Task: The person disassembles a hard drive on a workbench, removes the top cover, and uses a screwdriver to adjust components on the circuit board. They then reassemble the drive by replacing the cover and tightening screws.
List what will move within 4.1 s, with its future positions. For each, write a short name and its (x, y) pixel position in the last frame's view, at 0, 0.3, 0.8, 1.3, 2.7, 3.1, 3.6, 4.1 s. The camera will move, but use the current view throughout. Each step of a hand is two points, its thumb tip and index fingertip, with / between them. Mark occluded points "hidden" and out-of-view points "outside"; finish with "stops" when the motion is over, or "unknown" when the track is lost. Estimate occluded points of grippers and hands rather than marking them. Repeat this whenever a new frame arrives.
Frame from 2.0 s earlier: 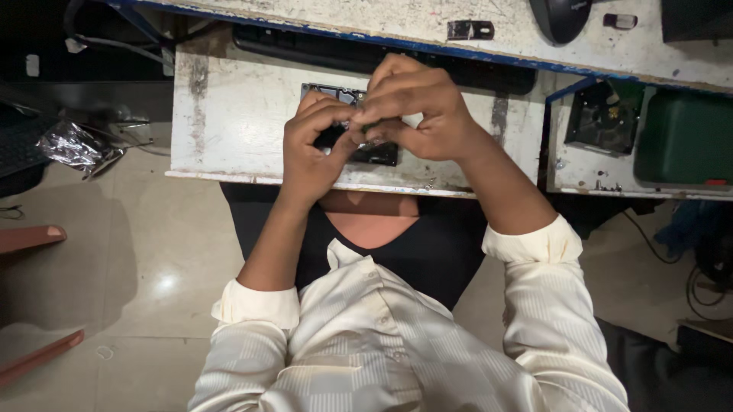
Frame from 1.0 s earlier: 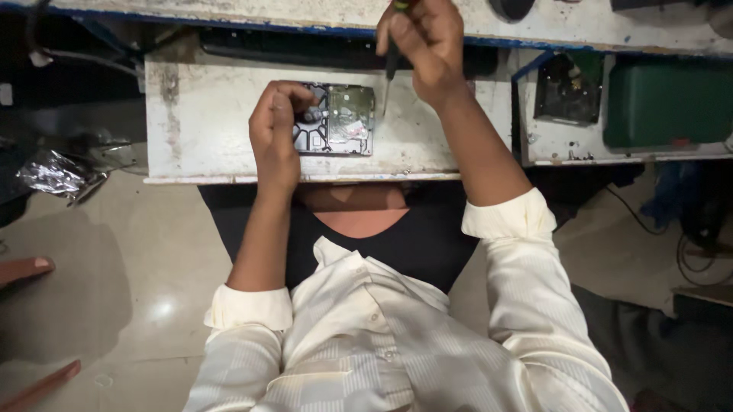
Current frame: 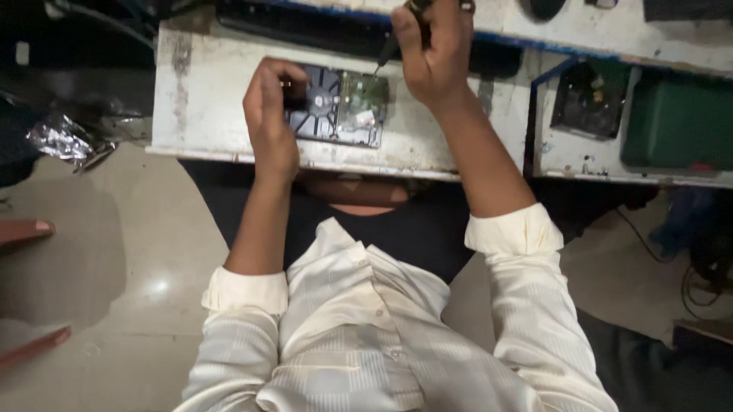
hard drive body: (336, 105) (334, 103) (338, 105) (338, 106) (339, 107) (334, 103) (327, 89) (326, 78)
dark-handled screwdriver: (392, 45) (399, 34) (412, 51) (388, 43) (369, 46) (369, 55) (369, 67) (377, 40)
left hand: (268, 73)/(302, 84) (263, 72)/(300, 85) (316, 91)/(310, 73) (319, 153)/(323, 74) (327, 149)/(320, 63) (326, 143)/(311, 49) (319, 113)/(298, 46) (316, 99)/(295, 57)
right hand: (399, 12)/(403, 0) outside (411, 7)/(407, 3) (409, 10)/outside (357, 127)/(349, 73) (369, 148)/(336, 79) (360, 118)/(342, 91) (353, 87)/(349, 63)

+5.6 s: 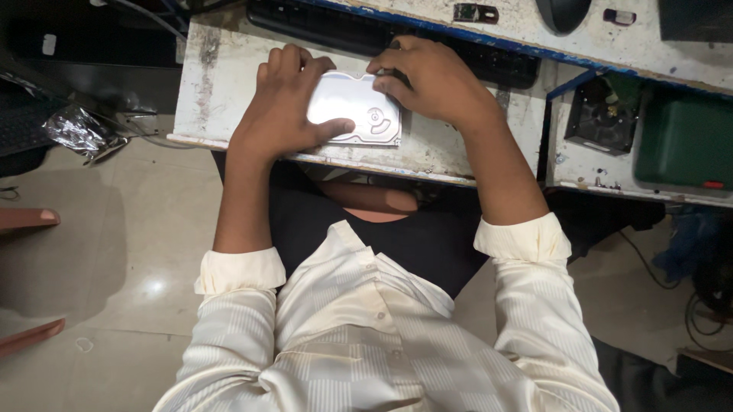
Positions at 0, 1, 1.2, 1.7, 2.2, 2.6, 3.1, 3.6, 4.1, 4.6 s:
dark-handled screwdriver: (394, 47) (415, 71) (414, 72) (416, 85) hidden hidden hidden hidden hidden hidden
left hand: (351, 133)/(331, 69) (353, 139)/(336, 70) (348, 162)/(349, 81) (343, 157)/(354, 84) (291, 57)/(287, 23) (255, 38)/(272, 25) (326, 81)/(321, 50) (333, 91)/(325, 56) (335, 98)/(331, 80) (322, 84)/(324, 82)
right hand: (378, 89)/(375, 72) (405, 79)/(406, 58) (401, 79)/(406, 66) (389, 110)/(398, 70) (381, 159)/(358, 72) (380, 161)/(356, 58) (371, 164)/(350, 61) (373, 167)/(353, 69) (372, 171)/(352, 80) (363, 161)/(354, 83)

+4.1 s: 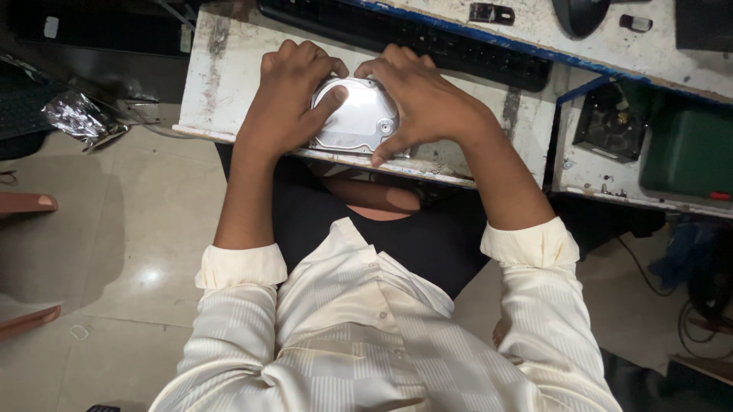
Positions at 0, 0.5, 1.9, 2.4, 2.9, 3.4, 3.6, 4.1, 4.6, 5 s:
silver hard drive cover: (356, 114) (359, 114) (368, 75) (369, 70) (370, 51) (365, 52) (364, 54) (366, 46) stops
left hand: (345, 94)/(342, 75) (332, 79)/(334, 77) (324, 69)/(311, 81) (326, 67)/(316, 66) (325, 60)/(319, 54) (316, 58)/(314, 49) (318, 64)/(312, 58) (325, 72)/(312, 21) (314, 72)/(312, 16) (315, 71)/(312, 20)
right hand: (379, 169)/(362, 77) (371, 159)/(364, 80) (390, 38)/(381, 31) (385, 41)/(382, 26) (390, 41)/(389, 25) (387, 42)/(393, 29) (392, 41)/(397, 30) (410, 28)/(412, 22) (397, 102)/(389, 98) (394, 107)/(380, 99)

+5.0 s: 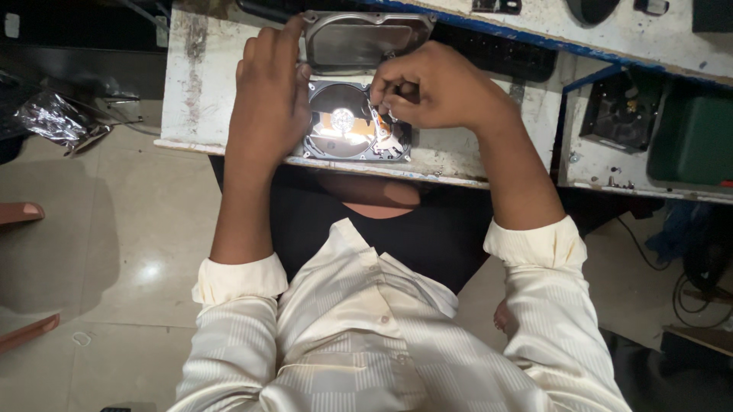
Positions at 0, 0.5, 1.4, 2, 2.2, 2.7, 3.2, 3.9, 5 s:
right hand: (392, 108)/(377, 99) (385, 108)/(372, 102) (382, 138)/(365, 105) (377, 133)/(367, 108) (375, 130)/(369, 107) (375, 121)/(377, 103) (387, 114)/(383, 100) (380, 123)/(379, 112) (381, 127)/(381, 104)

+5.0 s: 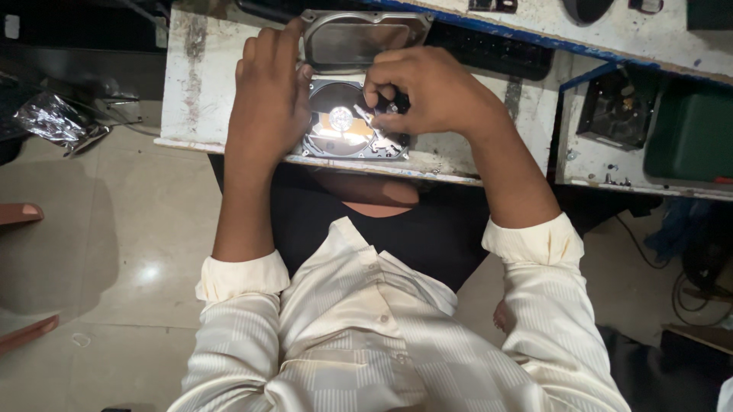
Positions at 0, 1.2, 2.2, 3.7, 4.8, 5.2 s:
left hand: (307, 73)/(299, 21) (307, 72)/(298, 18) (306, 71)/(300, 19) (303, 71)/(299, 20) (306, 66)/(298, 27) (317, 86)/(301, 51)
right hand: (379, 126)/(379, 102) (379, 124)/(377, 102) (375, 106)/(370, 91) (346, 137)/(347, 103) (389, 94)/(388, 82) (391, 75)/(397, 63)

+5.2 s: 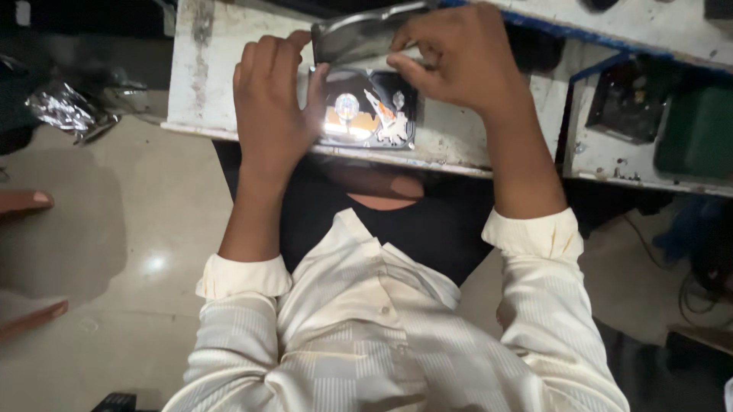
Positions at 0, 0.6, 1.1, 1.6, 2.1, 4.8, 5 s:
left hand: (323, 73)/(308, 36) (349, 105)/(322, 84) (350, 124)/(346, 94) (326, 129)/(337, 64) (318, 110)/(313, 51) (322, 107)/(325, 64) (313, 90)/(300, 45)
right hand: (398, 63)/(405, 50) (399, 46)/(402, 28) (398, 35)/(414, 15) (405, 31)/(431, 31) (421, 19)/(427, 5) unknown

